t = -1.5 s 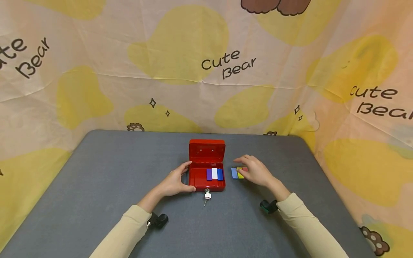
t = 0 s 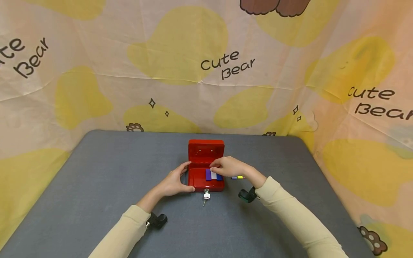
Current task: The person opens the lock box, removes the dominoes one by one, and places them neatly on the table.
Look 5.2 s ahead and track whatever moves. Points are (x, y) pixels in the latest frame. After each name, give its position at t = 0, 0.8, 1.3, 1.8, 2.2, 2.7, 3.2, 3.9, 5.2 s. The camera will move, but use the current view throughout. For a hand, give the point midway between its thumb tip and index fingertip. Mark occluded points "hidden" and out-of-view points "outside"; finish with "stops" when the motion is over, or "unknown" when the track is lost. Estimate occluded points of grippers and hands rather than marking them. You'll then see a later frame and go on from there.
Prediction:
purple domino: (208, 175) (208, 176) (201, 177) (197, 176) (197, 176) (197, 176) (192, 175) stops
white domino: (214, 175) (214, 175) (206, 178) (203, 178) (203, 175) (202, 175) (197, 175) stops
dark blue domino: (219, 177) (219, 177) (212, 179) (208, 179) (208, 177) (208, 178) (202, 178) stops
right hand: (208, 170) (205, 173) (198, 174) (194, 172) (205, 172) (204, 176) (199, 175) (197, 172) (188, 176)

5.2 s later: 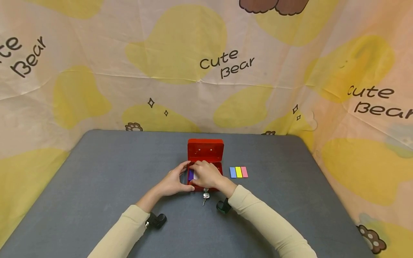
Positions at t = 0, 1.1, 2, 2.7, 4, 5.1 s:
purple domino: (191, 175) (192, 175) (198, 170) (212, 166) (239, 169) (250, 171)
right hand: (187, 175) (188, 176) (194, 170) (209, 167) (235, 170) (246, 171)

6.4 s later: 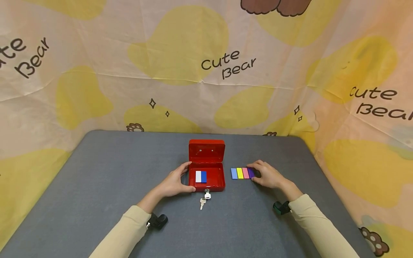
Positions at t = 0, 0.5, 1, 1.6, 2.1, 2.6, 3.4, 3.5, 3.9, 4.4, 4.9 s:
right hand: (248, 173) (242, 169) (229, 168) (216, 168) (205, 171) (198, 175) (194, 176) stops

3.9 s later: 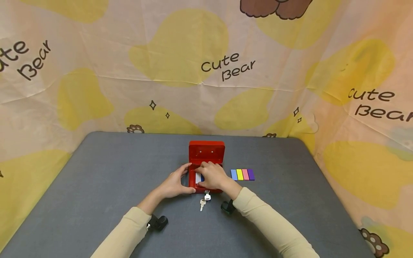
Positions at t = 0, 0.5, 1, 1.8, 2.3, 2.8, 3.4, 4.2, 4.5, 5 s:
white domino: (198, 178) (198, 178) (199, 177) (205, 173) (215, 170) (224, 169) (235, 168) (250, 171) (254, 172) (257, 174)
right hand: (194, 178) (194, 178) (194, 177) (201, 175) (211, 172) (220, 170) (232, 170) (247, 171) (251, 172) (254, 174)

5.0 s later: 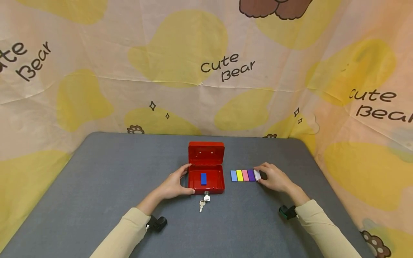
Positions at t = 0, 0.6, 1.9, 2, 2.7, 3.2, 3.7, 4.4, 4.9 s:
right hand: (254, 175) (254, 175) (252, 175) (252, 174) (242, 170) (230, 170) (218, 171) (204, 176) (199, 179)

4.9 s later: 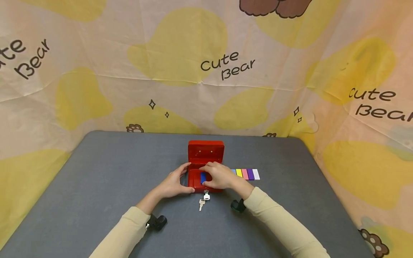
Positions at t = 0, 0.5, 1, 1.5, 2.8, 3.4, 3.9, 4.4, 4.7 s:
dark blue domino: (203, 177) (203, 177) (203, 178) (204, 177) (208, 172) (220, 168) (234, 166) (244, 168) (249, 169)
right hand: (199, 178) (199, 179) (199, 179) (199, 179) (204, 173) (216, 169) (230, 167) (240, 169) (245, 169)

